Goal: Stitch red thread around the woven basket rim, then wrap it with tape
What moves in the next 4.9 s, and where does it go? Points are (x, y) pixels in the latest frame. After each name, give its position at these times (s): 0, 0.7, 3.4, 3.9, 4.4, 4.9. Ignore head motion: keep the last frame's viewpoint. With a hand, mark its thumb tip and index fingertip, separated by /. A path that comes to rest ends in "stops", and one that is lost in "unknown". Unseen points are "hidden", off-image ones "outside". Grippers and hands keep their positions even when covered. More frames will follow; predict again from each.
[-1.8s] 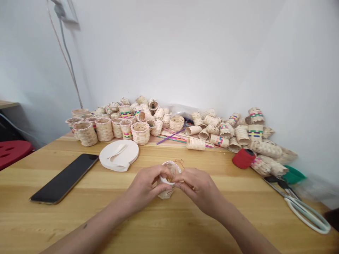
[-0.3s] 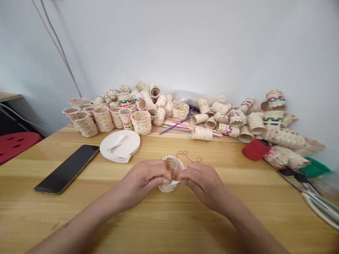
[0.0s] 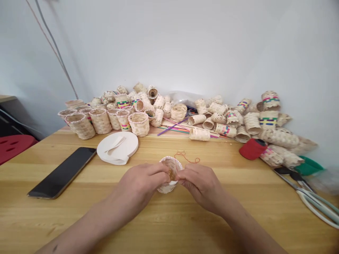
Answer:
small woven basket: (169, 174) (171, 172) (163, 173) (168, 177) (169, 176) (164, 166)
needle with red thread: (184, 157) (185, 156) (205, 185) (212, 175) (213, 171) (210, 170)
left hand: (163, 179)/(170, 187) (170, 183)/(171, 190) (161, 162)/(161, 166) (167, 171)/(169, 174) stops
right hand: (183, 177)/(178, 182) (181, 181)/(175, 181) (251, 223)/(245, 216) (180, 178)/(171, 173) (182, 179)/(174, 174) (181, 180)/(173, 177)

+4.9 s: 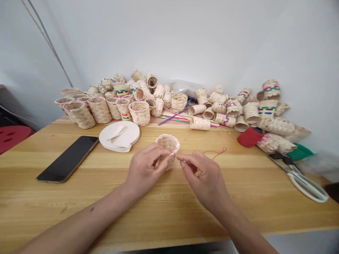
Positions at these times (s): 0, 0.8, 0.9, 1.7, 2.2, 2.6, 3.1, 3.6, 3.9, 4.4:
small woven basket: (168, 150) (165, 144) (164, 143) (165, 149) (180, 170) (177, 168) (178, 170) (178, 170) (177, 169) (175, 167)
needle with red thread: (212, 153) (209, 154) (209, 153) (215, 152) (209, 148) (187, 179) (198, 145) (194, 137) (194, 139) (191, 154)
left hand: (170, 156)/(172, 158) (168, 158)/(172, 156) (168, 157)/(171, 156) (177, 169)/(177, 170) (175, 183)/(178, 188) (173, 178)/(177, 183) (173, 179)/(178, 185) (173, 180)/(176, 186) (174, 180)/(178, 184) (178, 175)/(178, 175)
right hand: (184, 163)/(177, 160) (178, 159)/(174, 158) (177, 161)/(176, 156) (181, 144)/(179, 150) (240, 81)/(248, 94) (184, 174)/(179, 172) (200, 115)/(200, 118) (219, 77)/(221, 79) (222, 70)/(225, 75) (188, 175)/(181, 176)

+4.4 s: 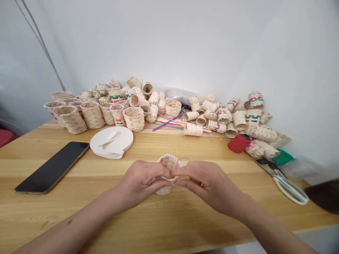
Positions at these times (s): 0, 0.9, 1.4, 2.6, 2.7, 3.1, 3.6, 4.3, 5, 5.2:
small woven basket: (167, 174) (167, 169) (166, 169) (166, 169) (166, 169) (165, 168) (164, 161) (164, 156) (167, 160) (167, 160)
needle with red thread: (183, 160) (185, 163) (188, 161) (187, 160) (188, 160) (187, 161) (194, 163) (190, 159) (183, 169) (182, 175)
left hand: (170, 182)/(171, 182) (167, 168)/(170, 169) (165, 168)/(168, 169) (166, 168)/(168, 169) (165, 168)/(169, 169) (165, 169)/(169, 170) (166, 175)/(173, 172) (164, 172)/(171, 169) (167, 174)/(173, 172) (170, 176)/(176, 176)
right hand: (180, 181)/(173, 182) (181, 172)/(173, 171) (179, 172)/(170, 170) (178, 172)/(169, 171) (178, 172)/(169, 172) (180, 173)/(170, 176) (180, 176)/(173, 179) (178, 174)/(175, 175) (184, 161)/(178, 159) (175, 166)/(174, 170)

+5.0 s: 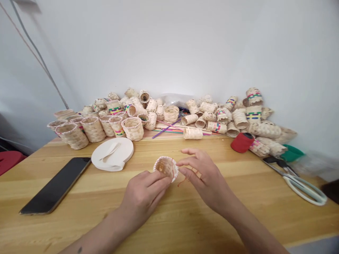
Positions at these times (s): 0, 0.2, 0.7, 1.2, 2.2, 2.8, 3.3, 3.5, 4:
small woven basket: (166, 169) (166, 170) (157, 167) (159, 166) (159, 165) (158, 163) (158, 161) (152, 157) (154, 158)
needle with red thread: (182, 178) (181, 184) (166, 167) (175, 183) (212, 174) (169, 170) (168, 169) (168, 169) (167, 165)
left hand: (166, 184)/(173, 182) (169, 186)/(175, 186) (158, 179)/(165, 177) (159, 182)/(168, 180) (157, 174)/(164, 175) (155, 175)/(164, 174) (156, 176)/(163, 174) (152, 170)/(159, 168) (151, 173)/(160, 172)
right hand: (182, 169)/(176, 168) (174, 175)/(174, 180) (164, 157)/(164, 164) (168, 171)/(168, 177) (263, 111)/(254, 110) (173, 161)/(173, 165) (168, 166)/(167, 170) (173, 169)/(175, 176) (168, 163)/(165, 157)

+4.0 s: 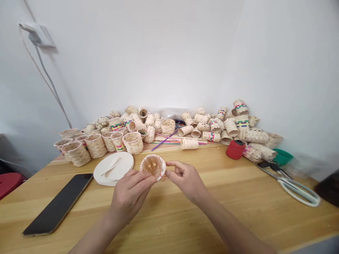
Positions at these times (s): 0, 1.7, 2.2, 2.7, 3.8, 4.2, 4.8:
small woven basket: (153, 168) (107, 154) (102, 153) (166, 197) (167, 185) (170, 193) (169, 199)
needle with red thread: (165, 175) hidden hidden (208, 177) (203, 175) (209, 170) (203, 166)
left hand: (151, 182)/(158, 181) (107, 154)/(112, 153) (103, 153)/(109, 152) (165, 187)/(170, 190) (165, 192)/(173, 192) (161, 188)/(167, 184) (167, 194)/(172, 196)

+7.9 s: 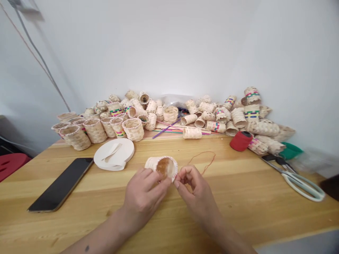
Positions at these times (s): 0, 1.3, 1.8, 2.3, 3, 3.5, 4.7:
small woven basket: (163, 168) (147, 155) (152, 156) (151, 156) (145, 156) (167, 171) (166, 175)
needle with red thread: (204, 157) hidden (166, 173) (161, 170) (160, 150) (212, 172) (208, 172)
left hand: (166, 181)/(170, 180) (156, 164)/(155, 168) (156, 167)/(160, 166) (155, 166)/(160, 166) (147, 160)/(152, 161) (160, 169)/(164, 163) (163, 173)/(166, 175)

